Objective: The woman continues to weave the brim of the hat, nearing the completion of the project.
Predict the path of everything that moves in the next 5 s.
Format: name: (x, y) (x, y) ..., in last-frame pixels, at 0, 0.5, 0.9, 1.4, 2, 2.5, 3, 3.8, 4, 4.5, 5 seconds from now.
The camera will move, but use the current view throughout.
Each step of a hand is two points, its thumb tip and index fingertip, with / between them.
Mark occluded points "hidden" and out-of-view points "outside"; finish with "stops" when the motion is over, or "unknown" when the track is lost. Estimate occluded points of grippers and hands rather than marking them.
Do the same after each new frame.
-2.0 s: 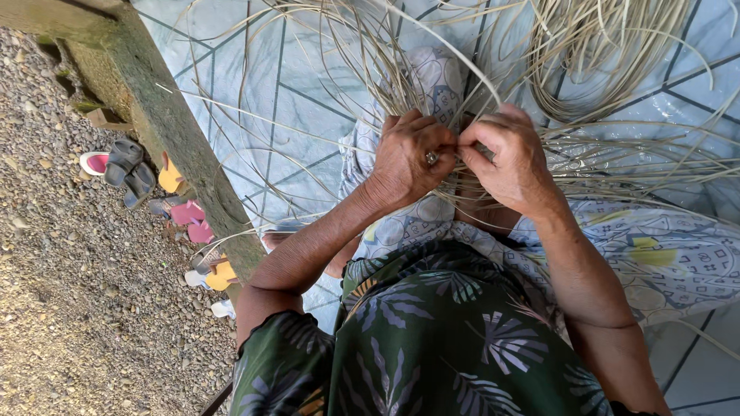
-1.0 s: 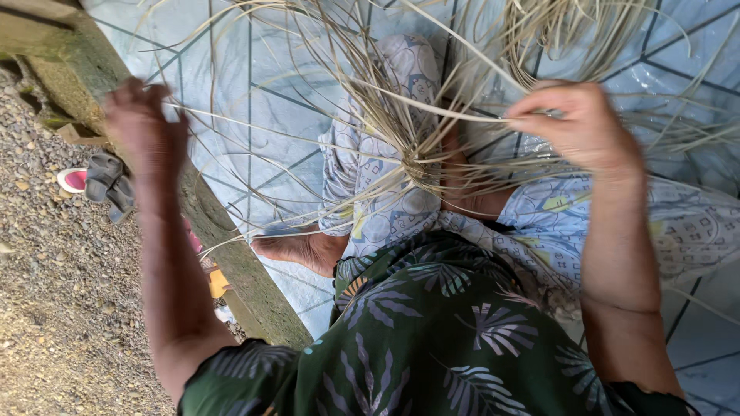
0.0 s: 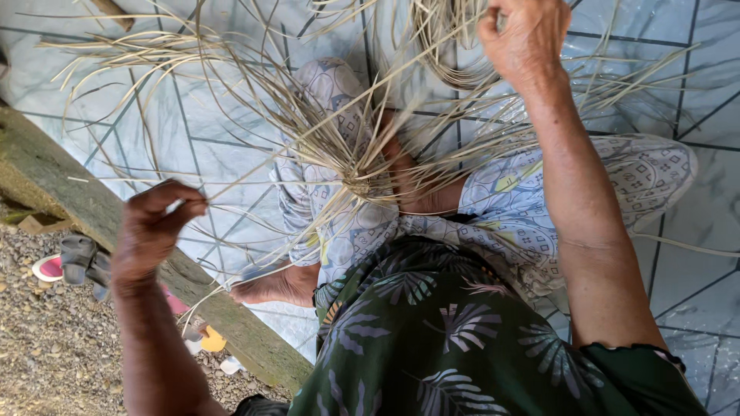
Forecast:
single long pale straw strip: (347, 106) (314, 187) (345, 176) (356, 179) (362, 181) (367, 180) (361, 177) (347, 181) (350, 183) (346, 181) (345, 178)
left hand: (205, 206)/(203, 202) (291, 191)/(290, 193) (344, 179)/(342, 178) (352, 184)/(350, 181) (358, 187)/(357, 184) (361, 185)/(362, 182) (362, 189)/(363, 188) (342, 187)/(341, 190) (347, 187)/(346, 191) (352, 188)/(349, 192) (339, 192)/(348, 187)

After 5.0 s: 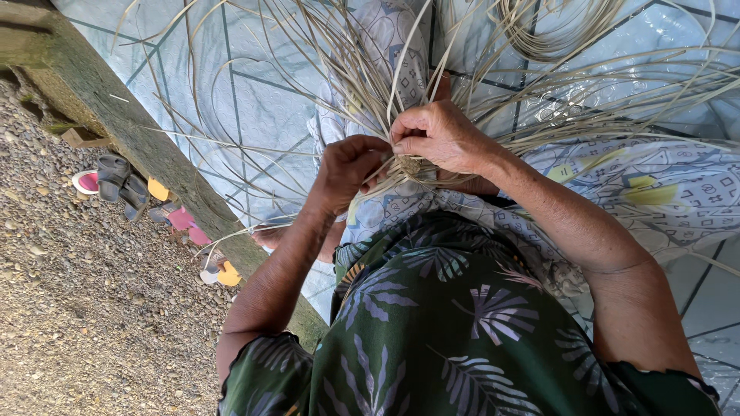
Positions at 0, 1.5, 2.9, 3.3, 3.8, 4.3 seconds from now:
woven straw hat piece with long radiating strands: (409, 165) (411, 172) (413, 181) (406, 174) stops
left hand: (381, 155)/(390, 152) (391, 154)/(391, 167) (392, 175)/(390, 176) (389, 170)/(386, 164) (392, 172)/(391, 172) (394, 175)/(391, 174)
right hand: (391, 150)/(396, 146) (391, 160)/(396, 156) (387, 164)/(391, 164) (385, 149)/(387, 149) (387, 163)/(385, 162) (398, 174)/(402, 181)

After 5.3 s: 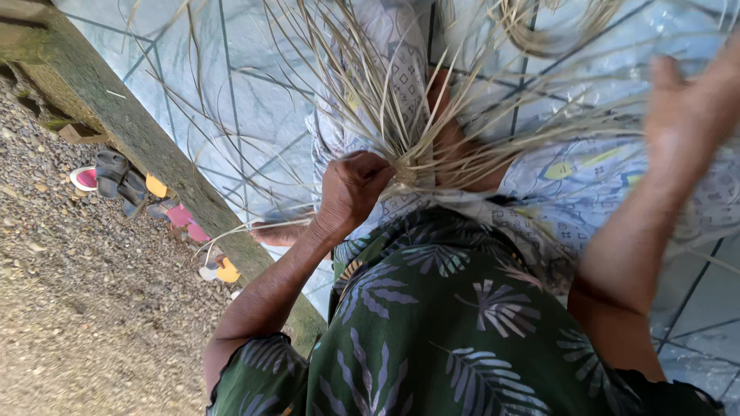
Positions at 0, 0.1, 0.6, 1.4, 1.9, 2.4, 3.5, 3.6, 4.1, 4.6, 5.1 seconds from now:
woven straw hat piece with long radiating strands: (406, 172) (406, 170) (411, 173) (411, 169) (395, 124) (398, 119) (403, 107) (402, 102) stops
left hand: (390, 170)/(387, 176) (393, 169)/(387, 176) (403, 172)/(394, 173) (396, 159)/(386, 174) (392, 133)/(384, 144) (398, 123)/(380, 143) (395, 116)/(390, 115) (397, 113)/(390, 110) (404, 113)/(393, 111) (399, 112)/(388, 108) (402, 118)/(390, 124)
right hand: (659, 49)/outside (497, 91)/(500, 95) (422, 169)/(425, 171) (405, 198)/(410, 199) (402, 127)/(399, 125) (398, 122)/(406, 130) (412, 141)/(421, 131) (402, 166)/(403, 113) (404, 30)/(400, 40) (399, 99)/(392, 93) (340, 147)/(326, 154)

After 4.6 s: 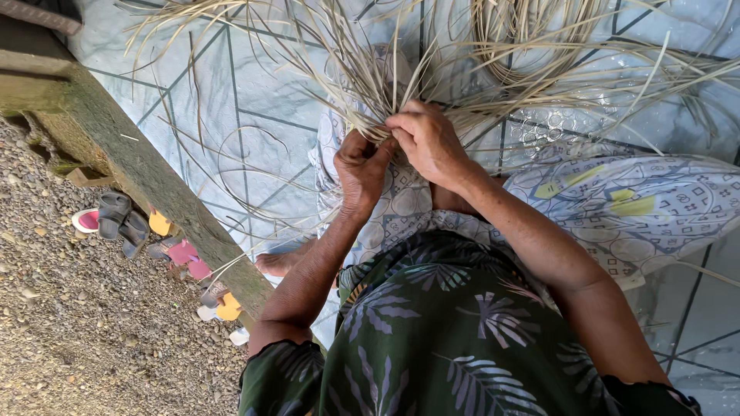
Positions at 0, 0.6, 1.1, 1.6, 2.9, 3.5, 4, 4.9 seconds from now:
left hand: (393, 142)/(382, 139) (396, 147)/(386, 153) (388, 146)/(381, 156) (359, 164)/(377, 142) (367, 142)/(359, 150) (375, 157)/(369, 159) (373, 162)/(368, 156) (375, 152)/(368, 158)
right hand: (393, 131)/(386, 125) (341, 174)/(329, 180) (281, 211)/(289, 211) (369, 210)/(355, 182) (380, 155)/(389, 147) (382, 157)/(385, 136) (386, 160)/(377, 148) (389, 157)/(374, 151)

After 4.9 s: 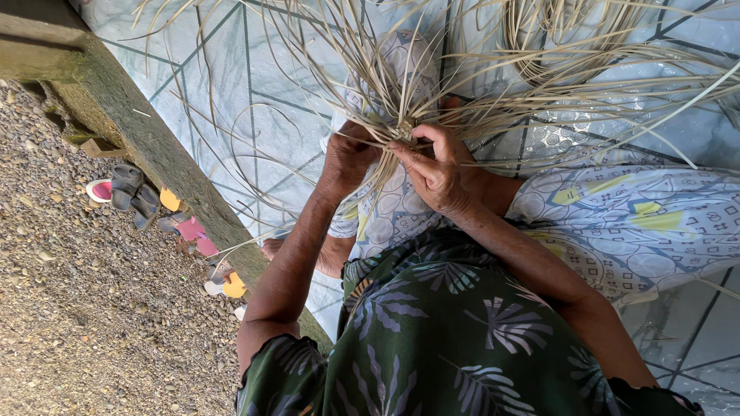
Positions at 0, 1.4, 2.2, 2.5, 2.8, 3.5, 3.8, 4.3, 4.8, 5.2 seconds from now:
woven straw hat piece with long radiating strands: (401, 132) (404, 143) (412, 138) (415, 136) (415, 137) (412, 137) (411, 138) (414, 139) stops
left hand: (390, 146)/(383, 151) (391, 147)/(391, 152) (396, 147)/(396, 148) (400, 149)/(397, 149) (400, 150)/(398, 151) (399, 149)/(393, 160) (400, 148)/(397, 157) (400, 145)/(393, 158) (404, 154)/(396, 160) (405, 154)/(400, 157)
right hand: (405, 153)/(390, 146) (400, 175)/(409, 172) (412, 165)/(420, 163) (412, 163)/(417, 159) (417, 170)/(412, 168) (407, 134)/(400, 113) (393, 153)/(393, 141) (419, 186)/(418, 181) (417, 172)/(425, 167) (423, 173)/(419, 170)

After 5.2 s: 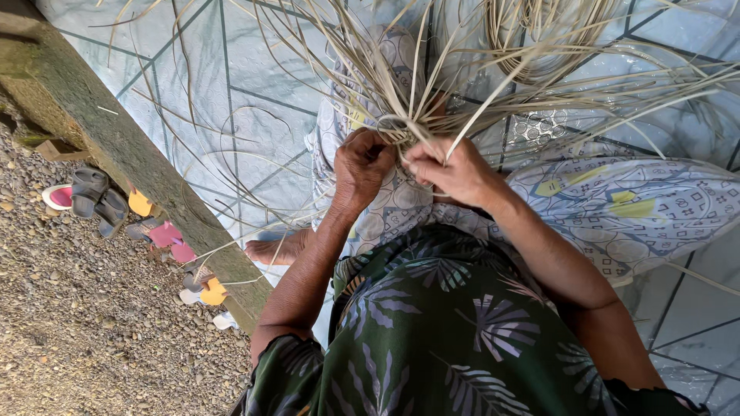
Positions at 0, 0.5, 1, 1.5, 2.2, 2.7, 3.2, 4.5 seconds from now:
right hand: (411, 167)/(408, 164) (411, 151)/(391, 138) (389, 152)/(391, 142) (409, 188)/(411, 180) (419, 162)/(417, 159) (416, 158)/(423, 152) (412, 163)/(412, 157) (393, 162)/(396, 158)

